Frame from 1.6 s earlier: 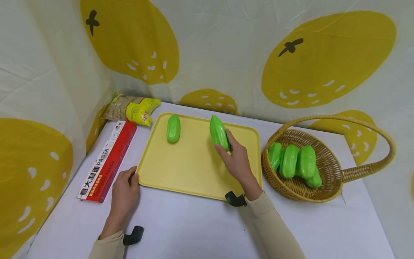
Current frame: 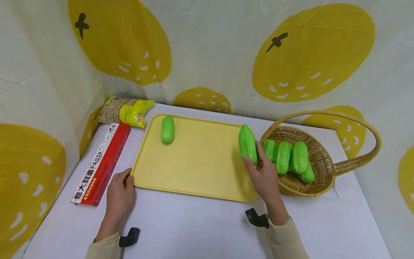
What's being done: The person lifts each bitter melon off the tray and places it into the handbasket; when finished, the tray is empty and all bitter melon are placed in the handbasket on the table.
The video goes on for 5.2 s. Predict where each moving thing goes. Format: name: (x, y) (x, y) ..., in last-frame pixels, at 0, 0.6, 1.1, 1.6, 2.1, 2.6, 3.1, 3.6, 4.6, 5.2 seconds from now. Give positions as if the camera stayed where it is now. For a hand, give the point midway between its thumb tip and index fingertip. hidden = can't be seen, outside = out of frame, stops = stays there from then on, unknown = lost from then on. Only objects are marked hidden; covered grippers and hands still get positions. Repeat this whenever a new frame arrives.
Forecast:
green bitter melon: (248, 144) (259, 148) (267, 152) (276, 155) (288, 158) (307, 158) (319, 158) (318, 159) (314, 158) (312, 160)
right hand: (255, 149) (268, 153) (275, 157) (285, 161) (298, 163) (315, 160) (326, 162) (328, 160) (322, 160) (319, 149)

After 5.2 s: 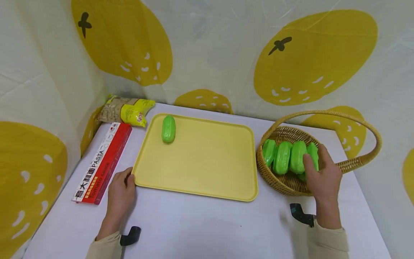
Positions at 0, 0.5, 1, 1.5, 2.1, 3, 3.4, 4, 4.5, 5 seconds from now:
right hand: (320, 149) (290, 144) (264, 138) (247, 137) (227, 137) (201, 134) (190, 132) (178, 129) (169, 128) (169, 127)

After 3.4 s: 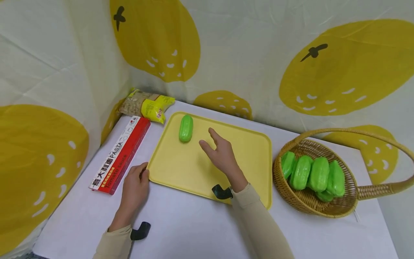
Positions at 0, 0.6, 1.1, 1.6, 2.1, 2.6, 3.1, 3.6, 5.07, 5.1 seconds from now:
green bitter melon: (186, 128) (186, 128) (186, 128) (184, 127) (184, 126) (186, 127) (195, 128) (209, 129) (245, 137) (246, 137)
right hand: (209, 135) (196, 130) (187, 128) (187, 127) (188, 126) (191, 127) (201, 129) (215, 130) (251, 140) (253, 140)

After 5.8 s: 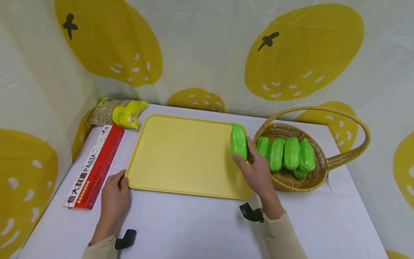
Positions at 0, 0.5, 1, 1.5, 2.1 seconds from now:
green bitter melon: (239, 142) (256, 147) (268, 152) (272, 149) (268, 147)
right hand: (246, 145) (263, 151) (276, 157) (280, 150) (277, 148)

